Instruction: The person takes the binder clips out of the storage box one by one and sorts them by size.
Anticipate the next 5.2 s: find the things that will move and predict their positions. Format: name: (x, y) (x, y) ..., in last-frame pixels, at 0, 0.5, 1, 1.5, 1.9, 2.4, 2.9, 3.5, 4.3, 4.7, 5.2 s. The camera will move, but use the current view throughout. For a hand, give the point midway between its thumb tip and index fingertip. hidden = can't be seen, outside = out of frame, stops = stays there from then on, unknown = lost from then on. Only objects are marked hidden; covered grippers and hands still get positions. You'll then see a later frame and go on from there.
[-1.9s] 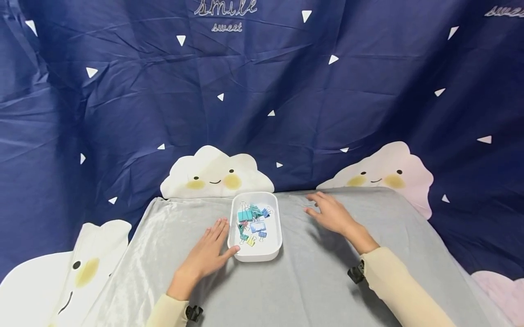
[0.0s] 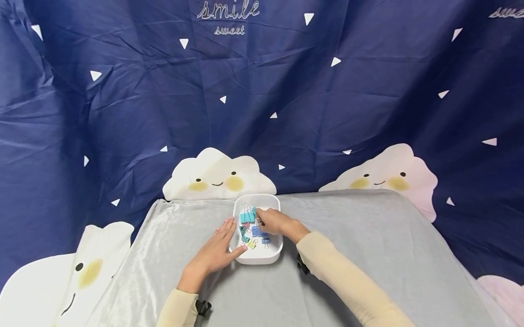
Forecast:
large blue binder clip: (258, 232) (260, 230) (261, 229) (266, 218) (278, 208) (291, 204) (303, 202) (305, 204) (299, 212) stops
left hand: (246, 234) (247, 232) (245, 233) (241, 232) (241, 233) (240, 234) (239, 235) (239, 238) (238, 240) unknown
right hand: (266, 226) (268, 226) (269, 223) (275, 213) (287, 203) (301, 199) (313, 198) (314, 199) (309, 207) stops

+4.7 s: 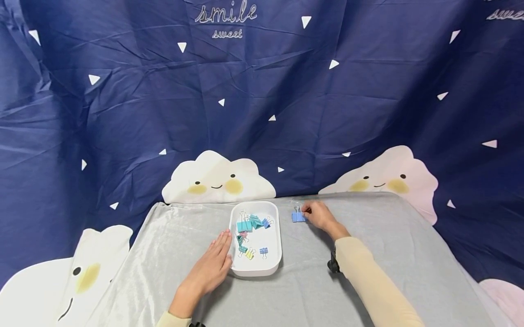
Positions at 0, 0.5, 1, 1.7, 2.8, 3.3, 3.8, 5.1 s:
right hand: (309, 213) (309, 213) (309, 213) (305, 202) (266, 198) (254, 205) (252, 214) (253, 224)

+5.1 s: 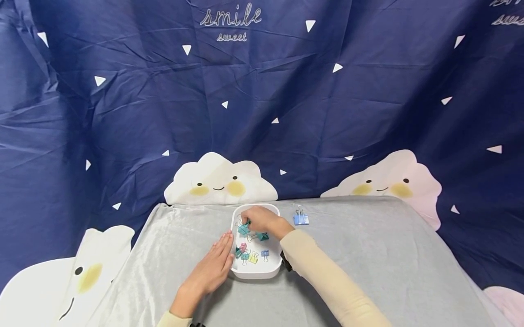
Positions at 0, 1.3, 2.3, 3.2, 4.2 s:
large teal binder clip: (244, 230) (250, 223) (267, 221) (289, 216) (311, 213)
right hand: (254, 227) (257, 217) (276, 216) (297, 211) (321, 210)

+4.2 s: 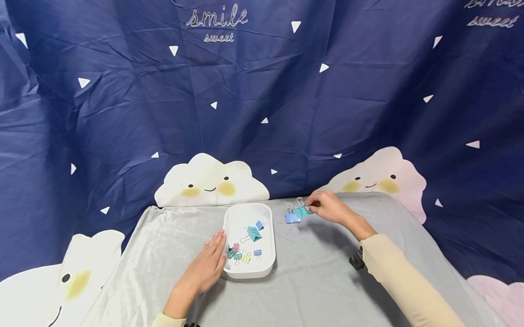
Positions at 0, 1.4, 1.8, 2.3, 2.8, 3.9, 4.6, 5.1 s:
large teal binder clip: (302, 211) (314, 214) stops
right hand: (311, 207) (323, 210) (322, 211) (322, 213) (322, 213) (306, 197) (274, 200) (259, 212)

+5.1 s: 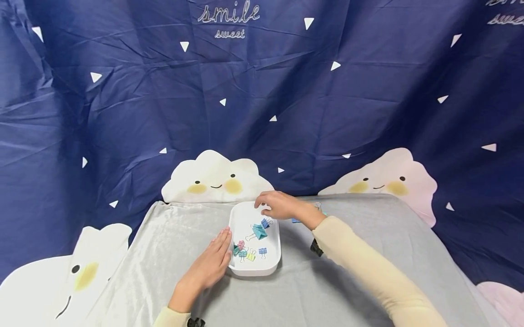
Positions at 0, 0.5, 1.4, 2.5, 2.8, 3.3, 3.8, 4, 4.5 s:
large teal binder clip: (260, 232) (260, 232) (258, 231) (254, 234) (253, 232) (253, 228) (260, 223) (262, 221) (269, 215)
right hand: (265, 211) (261, 219) (266, 236) (260, 228) (259, 226) (259, 223) (266, 217) (269, 215) (277, 209)

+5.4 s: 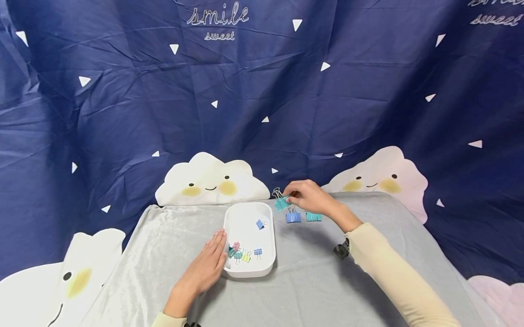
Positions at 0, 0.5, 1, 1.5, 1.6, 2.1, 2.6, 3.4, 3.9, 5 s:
large teal binder clip: (282, 203) (290, 201) (301, 199) (310, 199) (312, 199) (320, 201) (328, 204) (335, 206) (336, 211) (335, 215)
right hand: (290, 199) (299, 197) (310, 195) (320, 196) (322, 196) (331, 199) (340, 202) (347, 204) (347, 210) (347, 210)

